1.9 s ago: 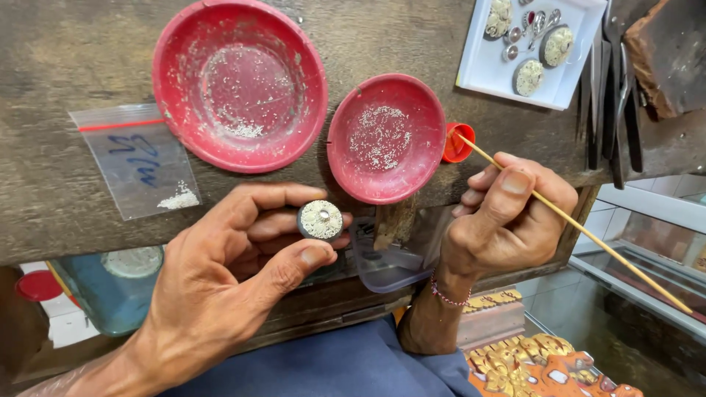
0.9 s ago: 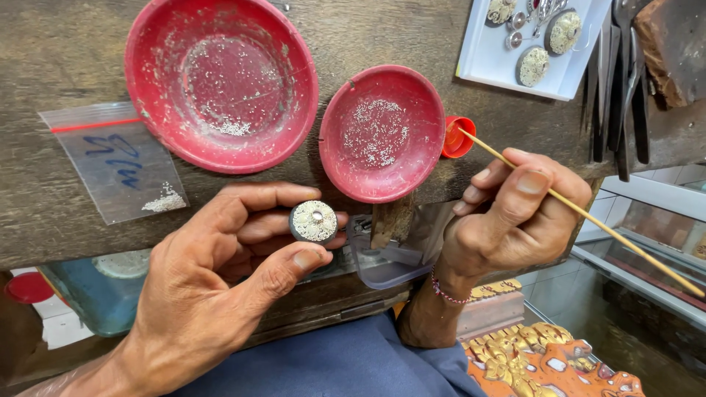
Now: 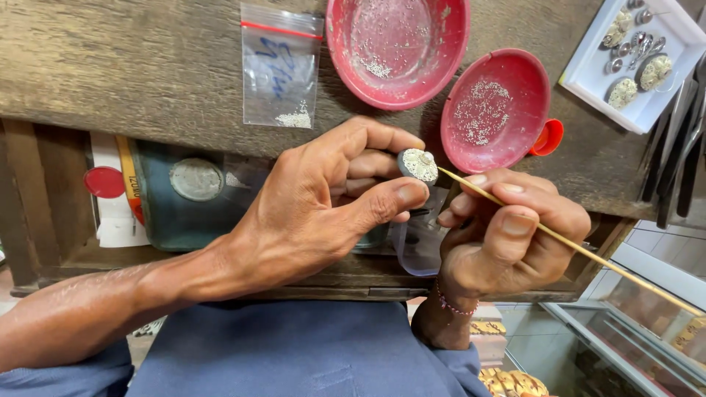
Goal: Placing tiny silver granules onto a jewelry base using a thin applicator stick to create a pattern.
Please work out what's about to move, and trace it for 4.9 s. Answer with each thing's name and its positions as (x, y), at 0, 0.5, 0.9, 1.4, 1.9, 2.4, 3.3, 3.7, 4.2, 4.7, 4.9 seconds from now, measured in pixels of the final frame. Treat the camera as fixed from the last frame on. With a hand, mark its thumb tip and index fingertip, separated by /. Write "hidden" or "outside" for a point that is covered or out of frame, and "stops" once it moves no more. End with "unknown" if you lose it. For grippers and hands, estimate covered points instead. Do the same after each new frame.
thin wooden applicator stick: (572, 245) (569, 246) (568, 246) (569, 243) (563, 245) (632, 227) (601, 198) (602, 198) (604, 199) (610, 198) (610, 223)
right hand: (527, 208)/(513, 198) (515, 211)/(506, 195) (512, 208)/(502, 195) (512, 207)/(503, 192) (511, 208)/(505, 194) (605, 188)/(586, 173) (557, 157)/(548, 161) (555, 156)/(542, 159) (555, 154)/(546, 160) (564, 154)/(552, 159) (582, 192)/(564, 189)

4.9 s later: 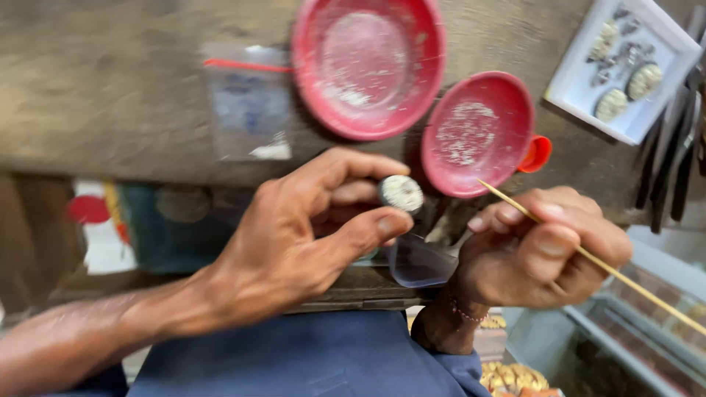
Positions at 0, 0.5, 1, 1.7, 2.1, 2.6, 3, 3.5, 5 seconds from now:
round silver filigree jewelry piece: (402, 194) (388, 206) stops
thin wooden applicator stick: (595, 259) (521, 293) stops
left hand: (398, 225)/(401, 177) (385, 237)/(393, 194) (386, 240)/(392, 194) (387, 240)/(393, 197) (386, 238)/(393, 197) (387, 241)/(392, 198) (386, 238)/(393, 197) stops
right hand: (565, 228)/(550, 217) (481, 259)/(486, 239) (478, 255)/(478, 235) (475, 257)/(479, 234) (476, 258)/(480, 235) (474, 258)/(477, 238) (478, 257)/(480, 237) (477, 258)/(482, 240) (471, 256)/(482, 239)

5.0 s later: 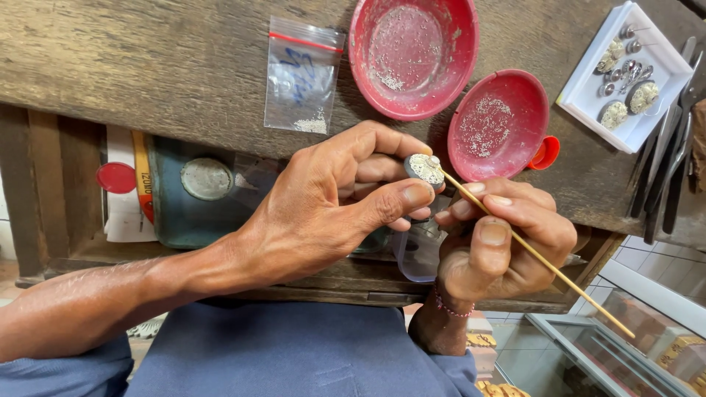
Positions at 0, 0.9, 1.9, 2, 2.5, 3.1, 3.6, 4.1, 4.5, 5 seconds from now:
round silver filigree jewelry piece: (425, 170) (425, 168) (424, 166) (425, 166) (424, 166) (422, 154) (425, 156) (425, 165) stops
thin wooden applicator stick: (537, 254) (539, 255) (539, 254) (537, 251) (537, 255) (540, 258) (549, 249) (559, 257) (545, 250) (543, 250)
left hand: (425, 195)/(428, 166) (422, 189)/(432, 163) (421, 189)/(434, 157) (419, 188)/(434, 157) (422, 188)/(433, 158) (417, 182)/(428, 141) (421, 183)/(431, 140) (427, 190)/(428, 160) stops
right hand: (496, 219)/(505, 207) (506, 224)/(512, 211) (494, 214)/(499, 204) (497, 214)/(502, 204) (498, 220)/(507, 208) (502, 222)/(509, 213) (509, 213)/(505, 203) (532, 228)/(522, 209) (511, 217)/(506, 201) (505, 214)/(500, 198)

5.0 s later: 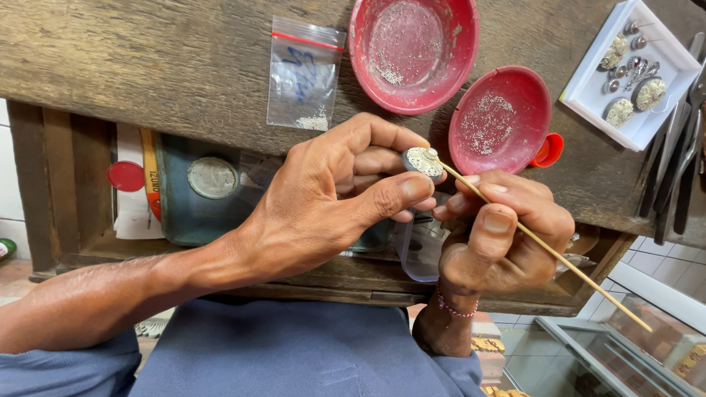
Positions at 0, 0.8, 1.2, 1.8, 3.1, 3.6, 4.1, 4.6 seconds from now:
thin wooden applicator stick: (543, 245) (543, 246) (544, 244) (543, 245) (543, 244) (543, 243) (544, 244) (523, 247)
right hand: (503, 208)/(500, 194) (505, 208)/(503, 195) (507, 212)/(503, 197) (507, 212)/(504, 197) (504, 210)/(500, 195) (509, 211)/(505, 196) (510, 191)/(510, 184) (485, 187)/(489, 182)

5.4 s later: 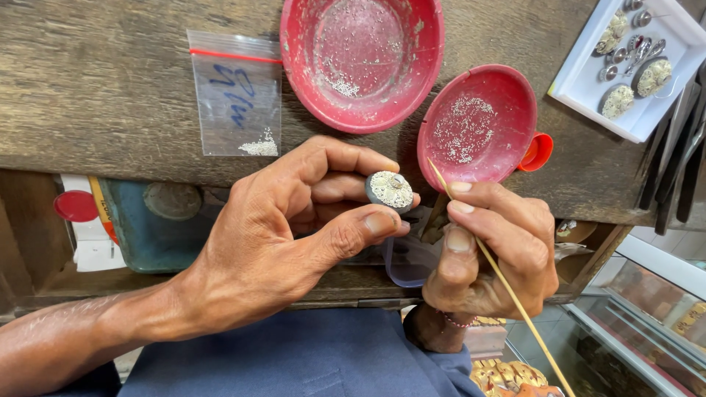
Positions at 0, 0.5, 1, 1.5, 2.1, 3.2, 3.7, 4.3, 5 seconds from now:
thin wooden applicator stick: (504, 282) (538, 286) (555, 286) (584, 269) (578, 252) (572, 248) (577, 249) (548, 299) (530, 288)
left hand: (386, 223)/(391, 175) (386, 223)/(391, 175) (386, 222)/(389, 174) (390, 225)/(390, 174) (392, 223)/(391, 170) (391, 223)/(390, 169) (392, 221)/(392, 168) (386, 231)/(390, 189) (387, 231)/(391, 198)
right hand: (465, 222)/(463, 215) (484, 223)/(480, 210) (503, 229)/(495, 220) (544, 216)/(528, 203) (528, 197)/(518, 191) (515, 193)/(507, 185) (520, 196)/(511, 191) (516, 267)/(502, 240) (494, 254)/(483, 228)

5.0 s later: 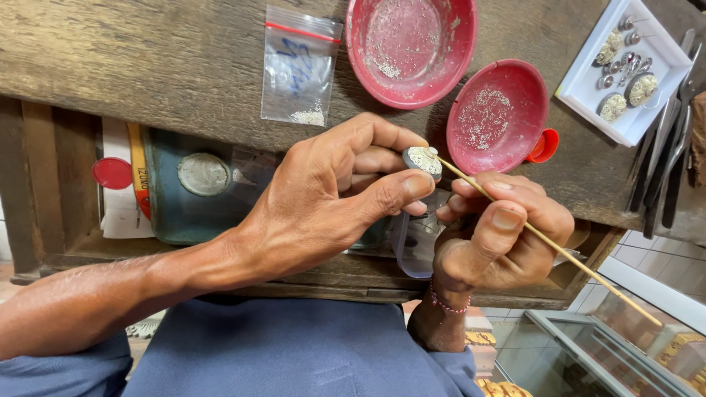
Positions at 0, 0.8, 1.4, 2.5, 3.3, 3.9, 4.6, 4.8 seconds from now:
thin wooden applicator stick: (548, 240) (547, 241) (544, 242) (539, 246) (542, 244) (540, 244) (547, 253) (543, 259)
right hand: (518, 208)/(504, 193) (519, 208)/(507, 194) (513, 208)/(502, 194) (505, 212)/(501, 200) (514, 213)/(509, 201) (511, 211)/(508, 197) (523, 222)/(520, 204) (534, 223)/(534, 194)

